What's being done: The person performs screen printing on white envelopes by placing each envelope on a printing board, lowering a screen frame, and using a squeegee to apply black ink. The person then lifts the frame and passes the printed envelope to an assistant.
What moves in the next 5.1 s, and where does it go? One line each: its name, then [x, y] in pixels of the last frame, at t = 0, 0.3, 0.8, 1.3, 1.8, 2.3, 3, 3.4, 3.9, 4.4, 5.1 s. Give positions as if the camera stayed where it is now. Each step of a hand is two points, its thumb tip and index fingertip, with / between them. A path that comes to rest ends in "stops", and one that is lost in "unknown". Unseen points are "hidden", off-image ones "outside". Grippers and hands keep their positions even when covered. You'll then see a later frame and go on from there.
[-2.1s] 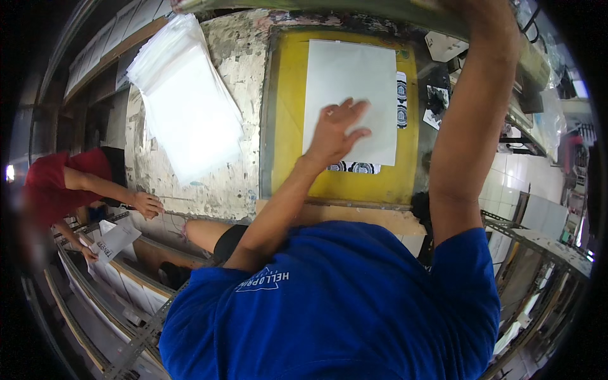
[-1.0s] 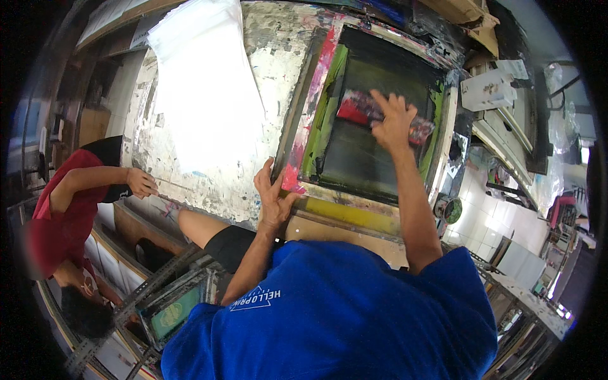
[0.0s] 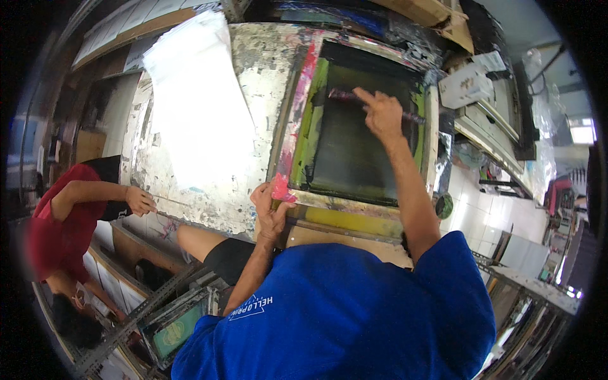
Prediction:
wooden screen printing frame: [361, 125] [373, 123] [428, 81] [458, 58] [417, 27] [397, 30] [394, 30] [392, 32] [393, 28] [423, 50] [447, 68]
ink-stained squeegee: [377, 105] [381, 183] [453, 61] [465, 24] [460, 16] [455, 8] [477, 14] [477, 16] [479, 14] hidden hidden
white envelope: [378, 142] [378, 142] [378, 142] [373, 133] [342, 108] [114, 240] [114, 240] [114, 240] [114, 240] [114, 240] hidden
white envelope: hidden hidden hidden hidden hidden hidden hidden [205, 127] [227, 121] [344, 120] [372, 135]
left hand: [297, 204]/[277, 180] [292, 194]/[272, 174] [305, 71]/[296, 62] [334, 73]/[331, 71] [240, 82]/[240, 82] [140, 176]/[138, 180] [244, 150]/[237, 140] [243, 158]/[238, 152] [260, 148]/[260, 144] [351, 153]/[355, 130] [373, 174]/[380, 151]
right hand: [367, 106]/[356, 89] [367, 188]/[358, 163] [431, 68]/[441, 20] [450, 32]/outside [440, 23]/outside [437, 28]/outside [440, 27]/outside [444, 26]/outside [441, 27]/[452, 1] [429, 22]/[443, 0] [450, 23]/[454, 12]

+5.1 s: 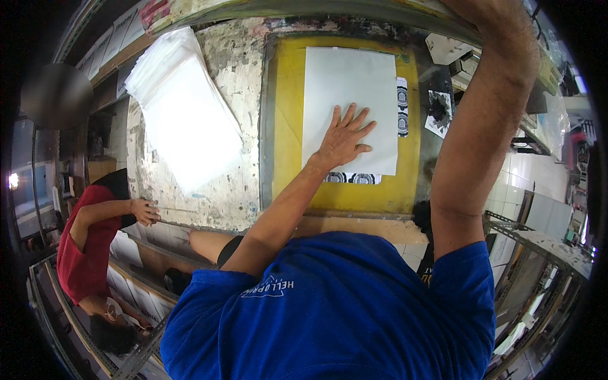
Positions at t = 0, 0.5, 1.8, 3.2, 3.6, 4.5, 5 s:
wooden screen printing frame: [371, 8] [355, 18] [341, 104] [352, 72] outside outside outside
ink-stained squeegee: hidden hidden [353, 48] [373, 34] outside outside outside
white envelope: [350, 110] [344, 124] [344, 124] [344, 124] [352, 111] [344, 113] [229, 119]
left hand: [370, 149]/[374, 123] [360, 133]/[348, 97] [298, 193]/[274, 172] [234, 99]/[196, 88] [311, 56]/[303, 44] [267, 51]/[270, 48] [166, 131]/[166, 132]
right hand: outside outside [347, 55]/[333, 29] [375, 60]/outside outside outside outside

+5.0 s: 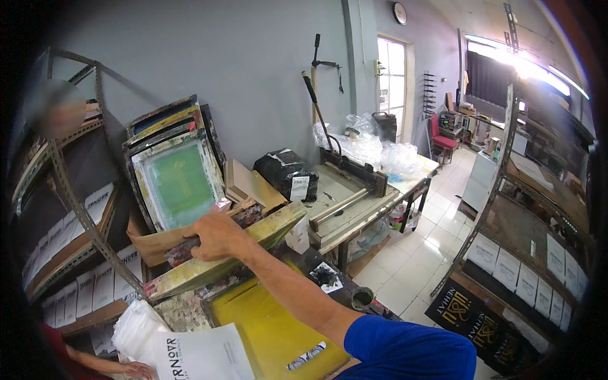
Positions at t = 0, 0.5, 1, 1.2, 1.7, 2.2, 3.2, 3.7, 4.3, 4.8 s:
wooden screen printing frame: [231, 252] [210, 263] [208, 260] [207, 256] [213, 262] [215, 269] [226, 296] [267, 318] stops
ink-stained squeegee: [215, 235] [196, 234] [194, 223] [197, 221] hidden hidden [224, 274] [298, 345] [258, 291] [244, 275]
white envelope: [204, 359] outside outside outside outside outside hidden hidden hidden hidden
white envelope: hidden hidden [180, 379] [178, 373] [252, 332] [276, 321] [261, 327] hidden hidden hidden
left hand: outside outside outside [223, 374]/[221, 374] [279, 340]/[265, 326] [304, 331]/[294, 314] [243, 343]/[203, 335] outside/[250, 379] outside outside
right hand: [198, 251]/[190, 237] [203, 237]/[194, 222] [200, 225]/[191, 212] [203, 222]/[197, 210] [188, 237]/[187, 228] [190, 243]/[186, 236] [223, 282]/[212, 265] [292, 352]/[273, 342] [257, 296]/[239, 285] [242, 282]/[228, 276]

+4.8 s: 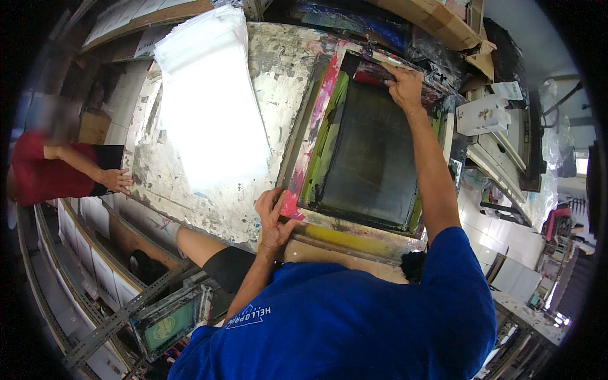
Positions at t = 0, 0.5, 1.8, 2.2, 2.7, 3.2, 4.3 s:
wooden screen printing frame: [373, 142] [380, 147] [482, 87] [450, 67] [438, 62] [440, 62] [475, 106]
ink-stained squeegee: [397, 81] [390, 184] hidden [495, 52] [492, 45] [490, 44] hidden
white envelope: hidden hidden [403, 157] [283, 142] [96, 246] stops
white envelope: hidden hidden hidden hidden [215, 110] [240, 129] [376, 153]
left hand: [305, 219]/[287, 192] [303, 217]/[282, 189] [331, 74]/[329, 74] [191, 125]/[191, 126] [212, 151]/[200, 145] [276, 150]/[275, 148] [378, 196]/[391, 170]
right hand: [386, 83]/[381, 63] [378, 184]/[368, 161] [489, 73]/[499, 38] [483, 74]/[491, 34] [483, 68]/[488, 26] [484, 71]/[491, 29] [497, 73]/[497, 55]

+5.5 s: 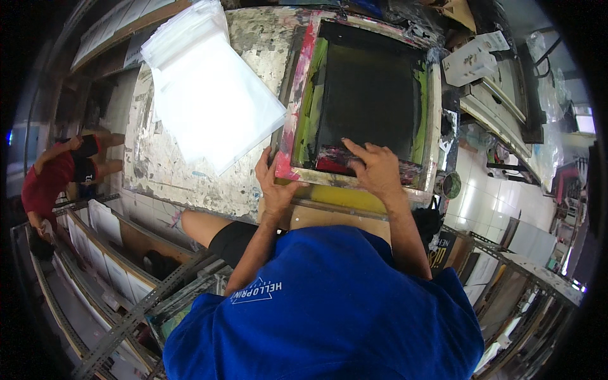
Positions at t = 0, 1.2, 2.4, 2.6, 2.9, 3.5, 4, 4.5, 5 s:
wooden screen printing frame: [366, 103] [361, 100] [430, 17] [443, 2] [431, 0] outside [398, 4] outside outside
ink-stained squeegee: [369, 165] [379, 33] hidden hidden hidden outside outside outside outside
white envelope: hidden hidden [413, 100] [380, 108] [386, 101] [266, 92] [77, 199] stops
white envelope: [220, 104] [220, 104] [220, 104] [220, 104] [220, 104] [220, 104] [220, 104] [224, 101] [204, 99]
left hand: [306, 182]/[282, 153] [303, 185]/[282, 160] [319, 39]/[299, 23] [332, 55]/[323, 43] [333, 48]/[329, 50] [189, 111]/[190, 113] [205, 119]/[188, 118] [273, 119]/[267, 118] [243, 121]/[237, 113]
right hand: [355, 165]/[347, 140] [368, 32]/[360, 14] outside outside outside outside outside outside outside

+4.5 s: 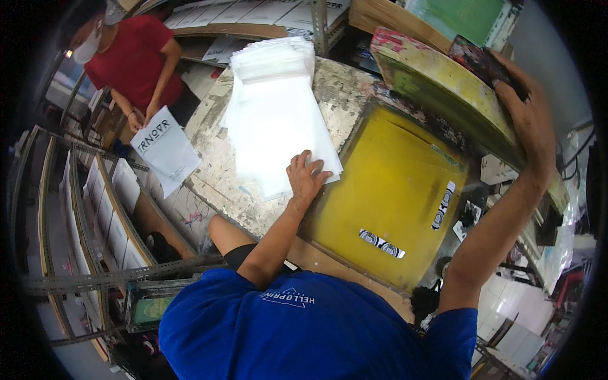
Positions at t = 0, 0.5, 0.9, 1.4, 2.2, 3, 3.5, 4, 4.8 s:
wooden screen printing frame: [456, 95] [450, 97] [449, 96] [453, 95] [471, 120] [468, 129] [411, 182] [403, 180] [401, 178]
ink-stained squeegee: [489, 68] [484, 66] [482, 63] [484, 66] hidden hidden [412, 222] [398, 211] [433, 119]
white envelope: [288, 138] [271, 128] [267, 131] [321, 164] [403, 187] [404, 190] hidden hidden hidden
left hand: [324, 170]/[320, 167] [297, 162]/[295, 153] [285, 151]/[282, 151] [335, 191]/[332, 174] [401, 225]/[413, 207] [399, 231]/[412, 211] [338, 225]/[325, 190] [329, 233]/[322, 206] [329, 236]/[321, 209]
right hand: [499, 81]/[494, 53] [496, 81]/[486, 52] [492, 78]/[482, 49] [492, 82]/[488, 55] [494, 74]/[483, 55] [491, 83]/[484, 61] [402, 223]/[407, 195] [391, 214]/[392, 186] [427, 120]/[424, 100]

